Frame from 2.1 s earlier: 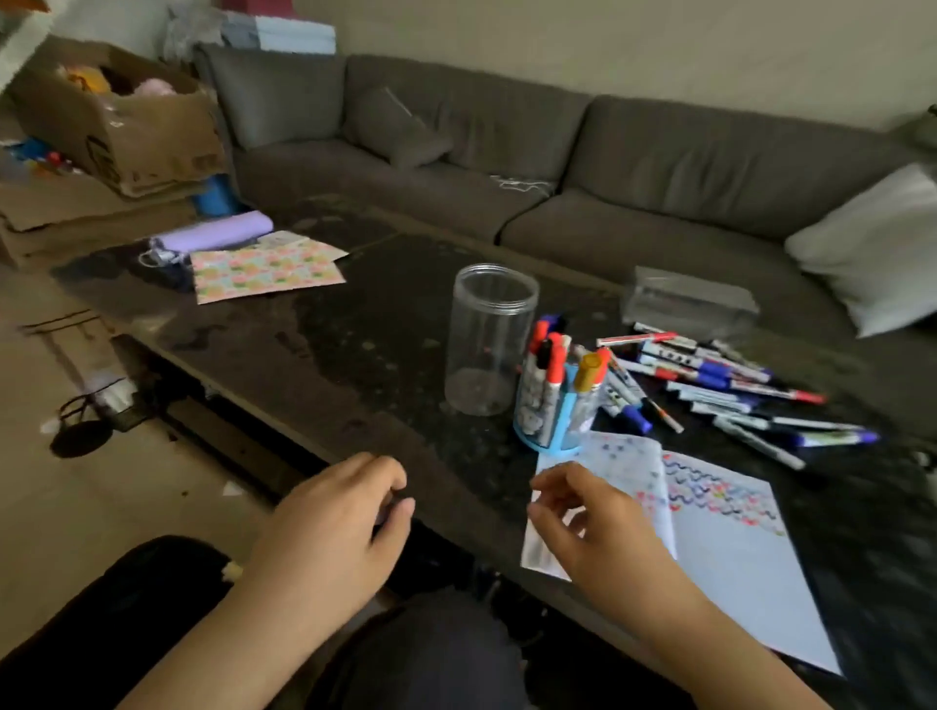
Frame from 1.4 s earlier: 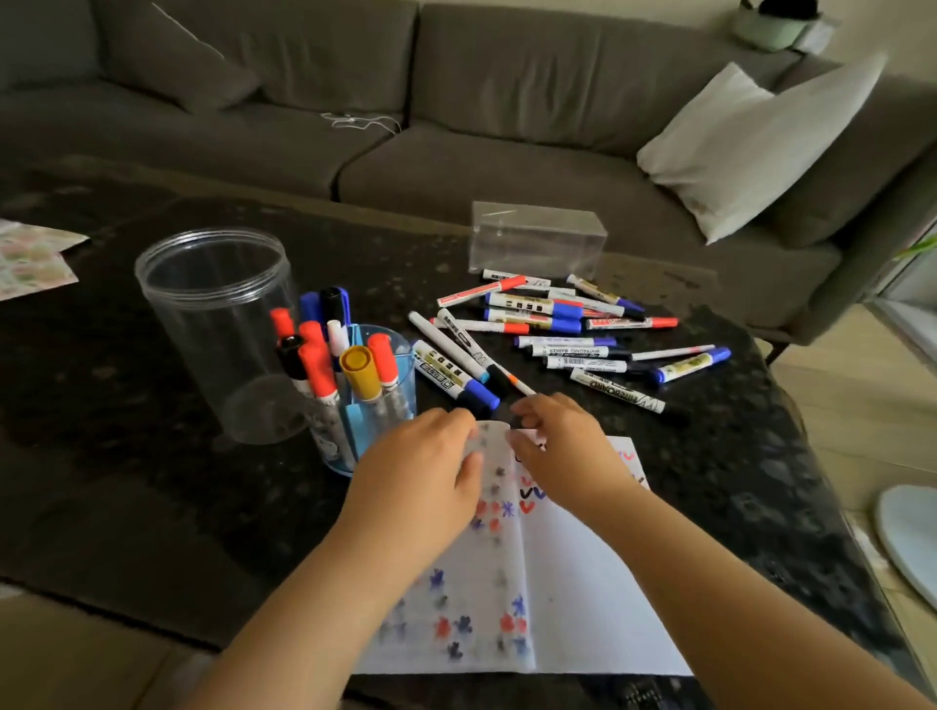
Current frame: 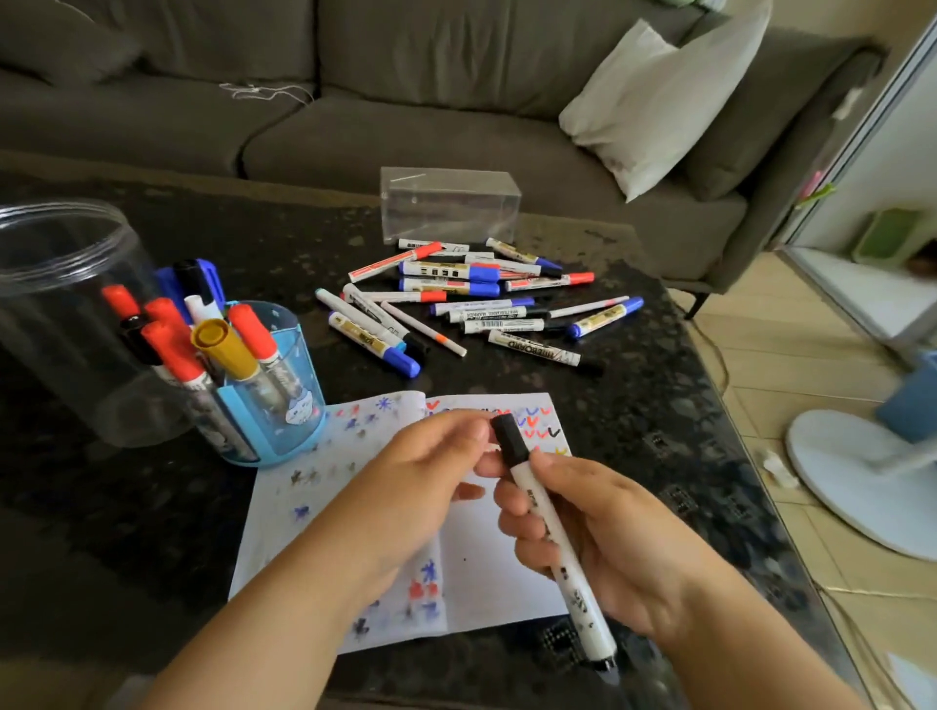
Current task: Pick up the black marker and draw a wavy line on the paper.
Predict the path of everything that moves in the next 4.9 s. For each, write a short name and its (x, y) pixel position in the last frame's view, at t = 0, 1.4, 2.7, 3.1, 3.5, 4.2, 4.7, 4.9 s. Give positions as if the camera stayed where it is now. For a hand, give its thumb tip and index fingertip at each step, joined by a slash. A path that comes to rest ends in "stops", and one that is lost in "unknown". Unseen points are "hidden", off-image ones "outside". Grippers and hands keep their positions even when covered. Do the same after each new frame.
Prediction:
white marker with black ends: (558, 545) (557, 462) (557, 447) (616, 444) (615, 442) (542, 450) (399, 442) (355, 377)
left hand: (490, 419)/(516, 425) (426, 452)/(424, 433) (424, 444)/(429, 441) (463, 440)/(478, 428) (520, 467)/(538, 468) (482, 468)/(491, 467) (397, 426)/(402, 419) (333, 392)/(322, 376)
right hand: (509, 455)/(465, 481) (487, 440)/(480, 456) (492, 430)/(504, 447) (561, 413)/(577, 445) (556, 417)/(583, 457) (540, 420)/(510, 466) (401, 470)/(389, 425) (356, 398)/(354, 387)

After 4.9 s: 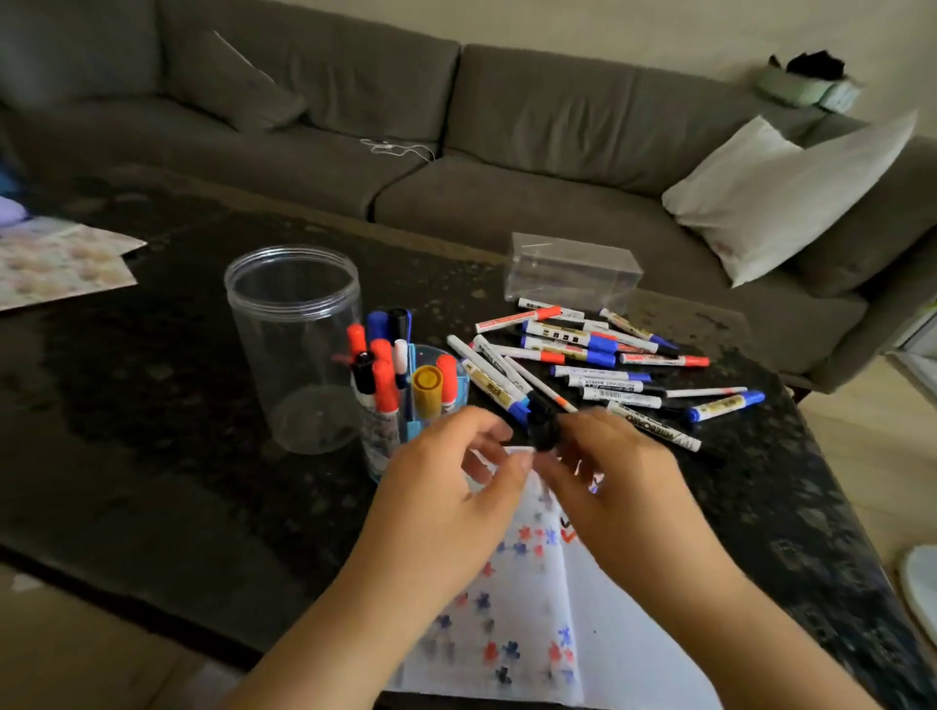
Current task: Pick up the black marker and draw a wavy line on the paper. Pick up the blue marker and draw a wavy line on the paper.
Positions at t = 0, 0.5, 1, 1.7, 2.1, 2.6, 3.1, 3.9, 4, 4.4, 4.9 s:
white marker with black ends: (548, 439) (476, 344) (441, 362) stops
blue marker with gold label: (498, 391) (498, 391) (498, 391) (498, 394) (661, 469) (719, 622) (653, 538) (654, 545) (643, 565) (690, 612) (697, 535)
left hand: (531, 450)/(529, 436) (456, 432)/(441, 418) (469, 439)/(462, 427) (512, 435)/(506, 426) (564, 454)/(577, 461) (689, 492)/(733, 523) (650, 501)/(675, 534) (619, 466)/(644, 494) (599, 452)/(616, 471) (586, 467)/(594, 492) (575, 522)/(574, 510)
right hand: (532, 455)/(532, 445) (486, 313)/(489, 317) (493, 410)/(489, 379) (521, 413)/(530, 408) (663, 434)/(664, 426) (699, 513)/(634, 542) (656, 534)/(649, 590) (640, 541)/(655, 601) (638, 558)/(636, 598) (662, 536)/(651, 502) (654, 490)/(612, 511)

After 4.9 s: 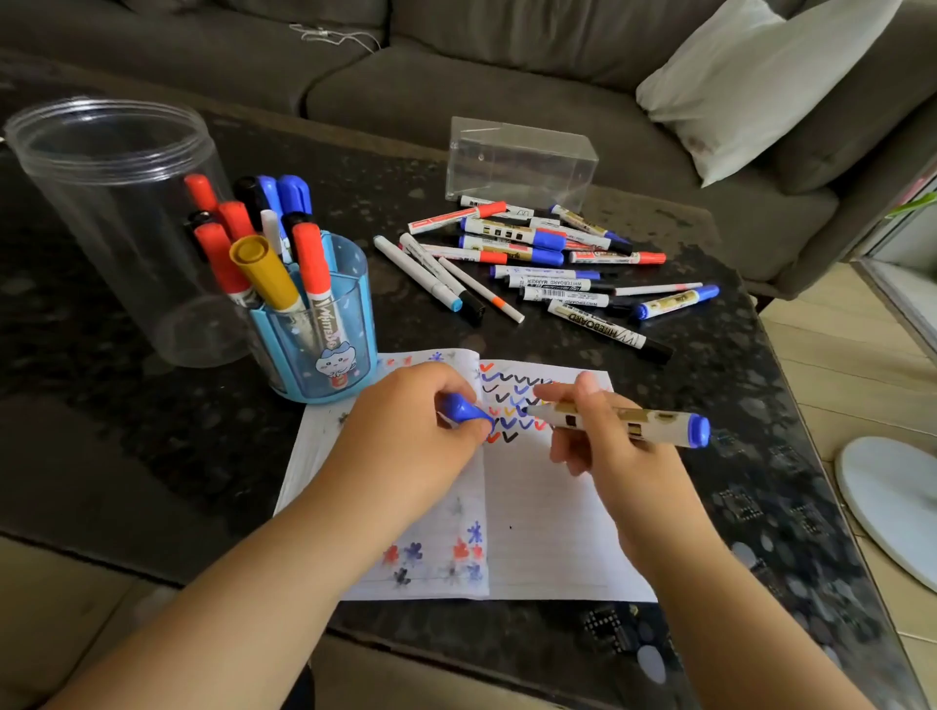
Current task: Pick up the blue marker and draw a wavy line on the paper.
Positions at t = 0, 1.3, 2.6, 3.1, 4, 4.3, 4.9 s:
blue marker with gold label: (618, 422) (622, 430) (695, 429) (586, 381) (369, 157) (352, 252) (350, 279)
left hand: (490, 418)/(487, 405) (491, 427)/(486, 411) (598, 421)/(596, 461) (530, 371)/(528, 388) (323, 336)/(303, 309) (327, 335)/(305, 304) (422, 325)/(421, 318)
right hand: (574, 377)/(530, 404) (557, 419)/(571, 441) (650, 390)/(709, 453) (613, 401)/(558, 432) (385, 134)/(394, 111) (346, 231)/(357, 236) (473, 315)/(478, 287)

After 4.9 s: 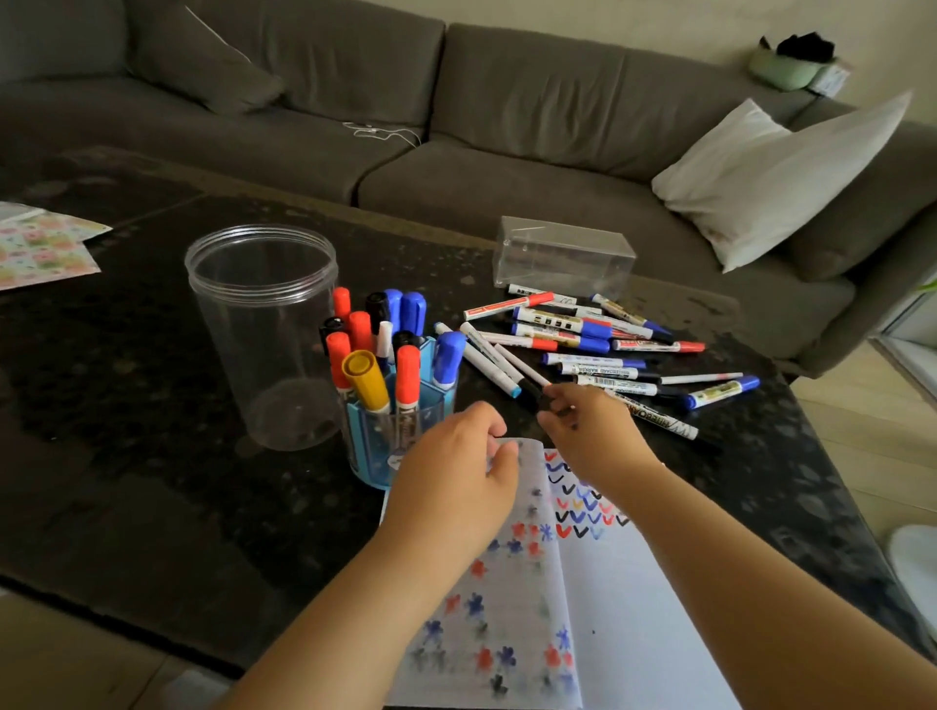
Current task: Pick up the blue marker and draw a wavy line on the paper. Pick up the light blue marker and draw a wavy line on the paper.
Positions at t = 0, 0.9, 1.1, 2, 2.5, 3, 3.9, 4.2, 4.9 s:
white marker with light blue ends: (483, 363) (703, 440) (841, 635) (658, 579) (738, 647) (771, 563) (739, 566) (793, 562) (818, 550)
left hand: (512, 426)/(508, 418) (574, 441)/(581, 447) (663, 469)/(680, 481) (581, 447)/(604, 468) (581, 464)/(588, 506) (592, 509)/(583, 507) (593, 535)/(597, 508) (590, 518)/(601, 507) (664, 544)/(683, 545)
right hand: (539, 407)/(540, 378) (685, 382)/(696, 392) (776, 494)/(717, 507) (628, 572)/(637, 626) (679, 540)/(662, 527) (675, 496)/(638, 515) (652, 538)/(661, 565) (681, 518)/(682, 532) (730, 507)/(743, 552)

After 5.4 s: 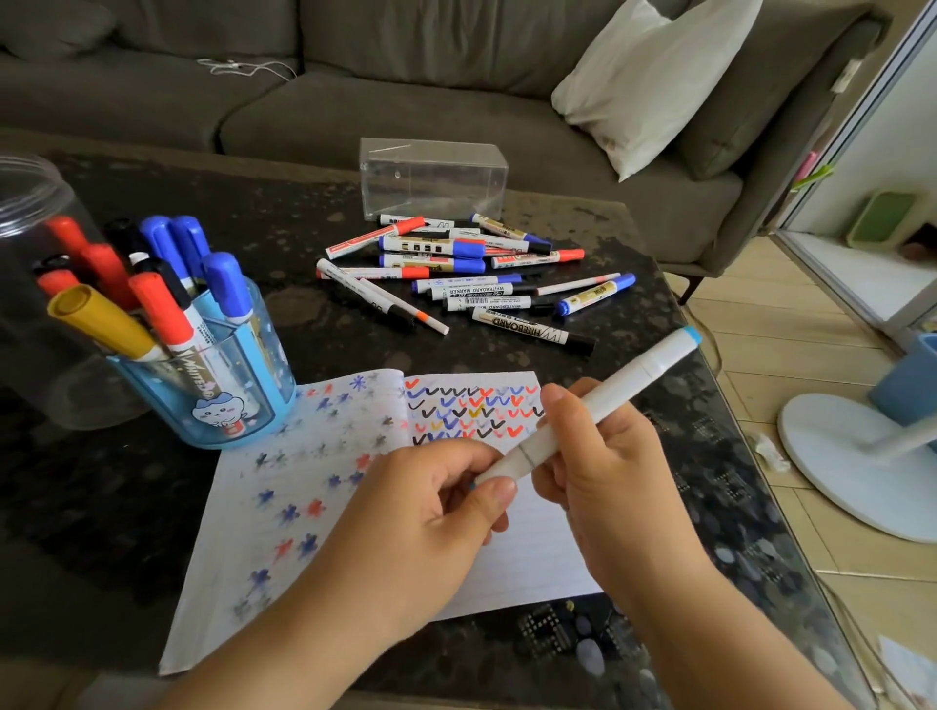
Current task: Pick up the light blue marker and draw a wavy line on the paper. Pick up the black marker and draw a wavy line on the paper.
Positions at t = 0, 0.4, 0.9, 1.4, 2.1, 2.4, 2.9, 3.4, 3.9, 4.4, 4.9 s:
white marker with light blue ends: (589, 410) (548, 398) hidden hidden hidden hidden hidden hidden hidden hidden hidden
black whiteboard marker with bold lettering: (531, 329) (531, 329) (531, 329) (531, 329) (531, 329) (531, 329) (527, 328) (555, 357) (506, 519) (444, 484) (546, 493)
left hand: (514, 470)/(522, 502) (463, 442)/(474, 434) outside unknown
right hand: (538, 387)/(565, 451) (618, 341)/(571, 365) unknown

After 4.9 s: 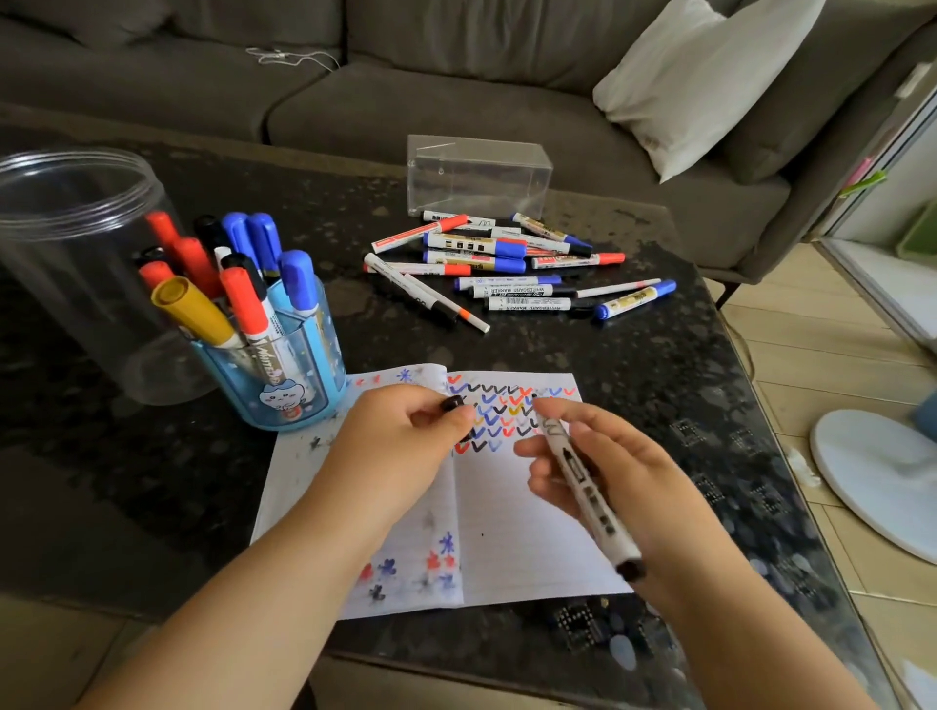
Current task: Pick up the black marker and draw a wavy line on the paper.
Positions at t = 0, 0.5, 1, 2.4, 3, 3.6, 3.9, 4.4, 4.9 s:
blue marker with gold label: (307, 307) (307, 307) (307, 307) (307, 307) (307, 307) (307, 307) (307, 307) (307, 307) (232, 337)
black whiteboard marker with bold lettering: (589, 495) (605, 442) (592, 454) (647, 422) (623, 413) (463, 435) (316, 450) (314, 214) (271, 257)
left hand: (474, 395)/(477, 410) (486, 448)/(480, 429) (477, 439)/(478, 412) (548, 452)/(567, 468) (535, 436)/(555, 430) (393, 406)/(404, 401) (271, 396)/(282, 380) (215, 383)/(200, 309) (208, 389)/(186, 308)
right hand: (558, 426)/(527, 412) (539, 416)/(526, 431) (524, 437)/(525, 458) (596, 392)/(603, 441) (588, 377)/(565, 418) (543, 421)/(544, 411) (249, 441)/(253, 409) (305, 173)/(320, 176) (242, 284)/(263, 267)

